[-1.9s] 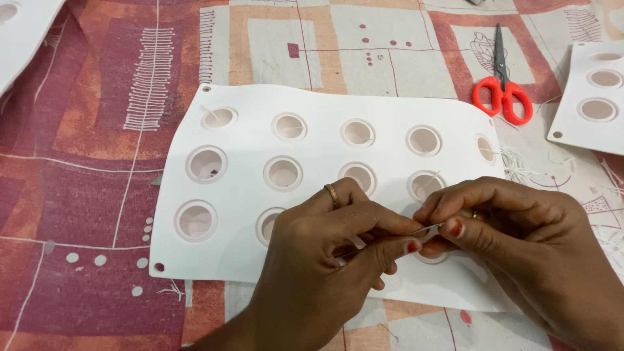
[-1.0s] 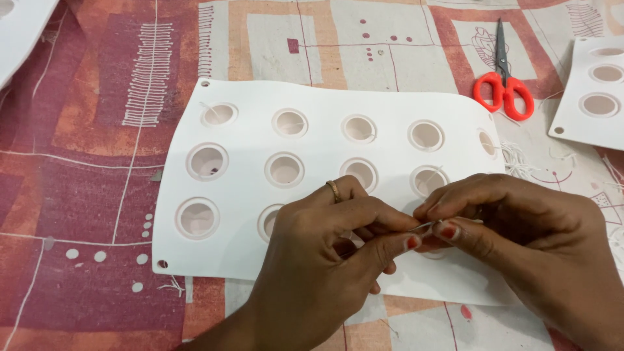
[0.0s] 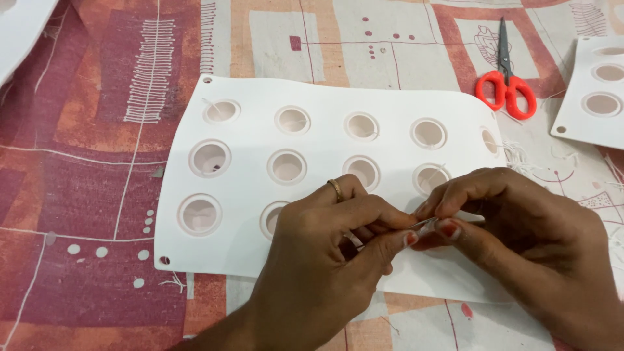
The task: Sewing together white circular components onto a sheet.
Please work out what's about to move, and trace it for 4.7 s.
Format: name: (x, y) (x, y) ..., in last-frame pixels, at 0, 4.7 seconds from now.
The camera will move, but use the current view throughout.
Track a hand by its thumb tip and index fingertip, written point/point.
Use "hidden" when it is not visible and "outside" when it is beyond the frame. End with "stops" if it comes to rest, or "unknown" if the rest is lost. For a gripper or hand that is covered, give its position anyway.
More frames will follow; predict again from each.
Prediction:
white silicone mold with round cavities: (361, 177) (367, 133)
long metal needle: (419, 225) (594, 191)
left hand: (409, 241)/(411, 233) (309, 161)/(311, 123)

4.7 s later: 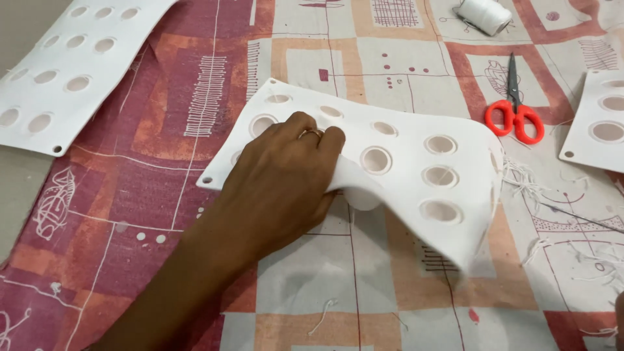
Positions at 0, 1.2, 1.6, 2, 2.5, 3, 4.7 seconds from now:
white silicone mold with round cavities: (371, 161) (427, 136) (428, 131) (422, 122) (424, 131) (425, 131) (441, 201)
long metal needle: (575, 214) hidden (459, 238) (441, 227) (423, 228) (409, 227) (367, 162)
short white thread piece: hidden hidden (544, 304) (498, 282) (454, 268) (402, 252) hidden
left hand: (321, 185)/(323, 153) (378, 140)/(384, 147) (380, 138)/(383, 150) (379, 133)/(373, 150) (386, 137)/(383, 140) (391, 141)/(385, 138) (370, 151)/(361, 145)

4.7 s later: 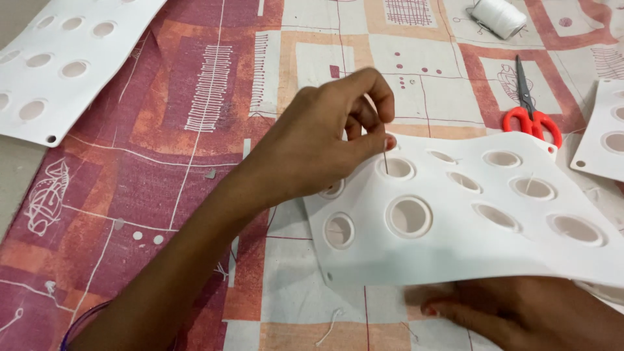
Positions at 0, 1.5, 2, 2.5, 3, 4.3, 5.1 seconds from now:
white silicone mold with round cavities: (458, 200) (426, 206) (428, 207) stops
long metal needle: (385, 158) (374, 191) (394, 177) (429, 154) (439, 149) stops
short white thread piece: hidden hidden hidden hidden (362, 188) (370, 182) (324, 159)
left hand: (388, 147)/(380, 140) (382, 195)/(396, 100) (367, 248)/(415, 163) (367, 249)/(413, 160) (371, 177)/(373, 175) (346, 159)/(374, 167) (318, 114)/(302, 96)

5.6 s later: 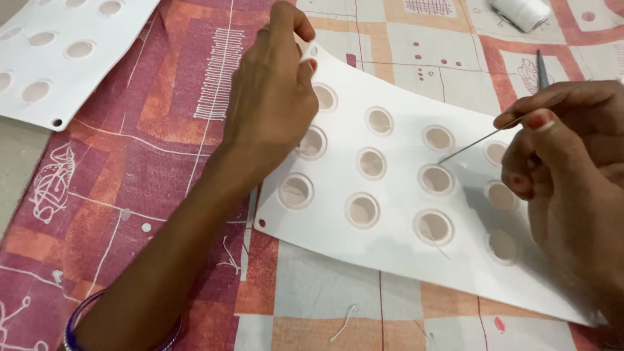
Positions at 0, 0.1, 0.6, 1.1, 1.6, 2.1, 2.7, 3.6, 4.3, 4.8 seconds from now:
white silicone mold with round cavities: (432, 182) (415, 166) (400, 157) (403, 154) (405, 137) (399, 126) stops
long metal needle: (478, 141) (491, 161) (536, 143) (550, 129) (554, 101) (507, 134) (497, 207) (485, 195) (449, 179) (449, 199)
short white thread piece: hidden hidden hidden hidden hidden hidden hidden (588, 240) (472, 197) (472, 194)
left hand: (308, 67)/(301, 35) (286, 56)/(280, 23) (292, 63)/(279, 18) (440, 198)/(438, 134) (435, 198)/(442, 149) (470, 181)/(488, 179) (481, 181)/(477, 176) (444, 182)/(439, 189) (476, 221)/(444, 197) (452, 217)/(440, 209)
right hand: (539, 114)/(535, 109) (552, 132)/(543, 126) (593, 120)/(567, 124) (580, 116)/(564, 120) (588, 112)/(580, 89) (525, 136)/(499, 149) (568, 138)/(555, 156) (595, 250)/(596, 242) (488, 206)/(476, 196) (502, 201)/(491, 187)

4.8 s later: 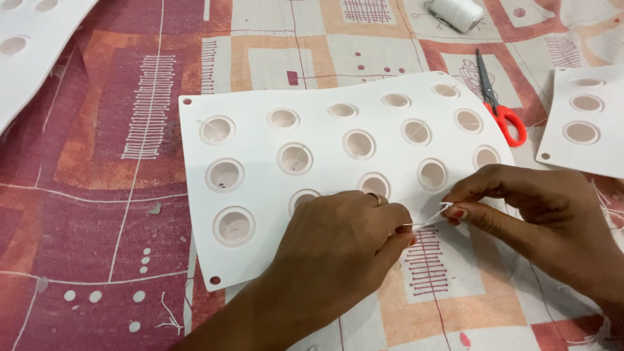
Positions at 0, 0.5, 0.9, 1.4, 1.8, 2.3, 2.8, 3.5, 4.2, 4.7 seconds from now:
long metal needle: (410, 224) (408, 219) (407, 219) (404, 224) (396, 229) (405, 211) (408, 215) (410, 217) (412, 223) (414, 220)
short white thread piece: (433, 216) (427, 221) (421, 224) (415, 229) (413, 231) (417, 229) (424, 231) (417, 241) (424, 232) (433, 237)
left hand: (415, 245)/(403, 234) (405, 234)/(392, 232) (404, 237)/(392, 234) (397, 242)/(387, 236) (399, 276)/(377, 251) (422, 243)/(400, 225) (418, 239)/(413, 229) (428, 257)/(414, 239) (423, 249)/(420, 242) (428, 246)/(425, 233)
right hand: (464, 215)/(452, 202) (492, 203)/(488, 193) (494, 206)/(485, 185) (446, 249)/(435, 218) (433, 244)/(421, 220) (439, 243)/(429, 221) (444, 244)/(437, 215) (442, 246)/(436, 227) (438, 243)/(432, 233) (457, 255)/(446, 224)

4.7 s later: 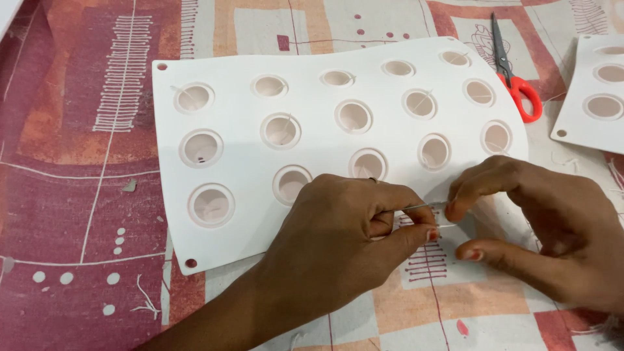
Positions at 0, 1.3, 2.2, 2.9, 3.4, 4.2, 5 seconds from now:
long metal needle: (422, 206) (419, 198) (425, 187) (444, 196) (454, 216) (446, 220) (452, 230)
short white thread piece: (445, 226) (452, 214) (482, 200) (489, 226) (485, 230) (473, 226) (495, 230)
left hand: (437, 235)/(433, 221) (431, 231)/(431, 222) (439, 218)/(438, 222) (427, 210)/(446, 209) (439, 229)/(448, 225) (436, 233)/(448, 221) (434, 244)/(446, 227)
right hand: (467, 245)/(456, 211) (475, 221)/(451, 191) (510, 190)/(504, 190) (497, 198)/(480, 191) (487, 200)/(472, 191) (483, 196)/(469, 191) (515, 219)/(522, 209)

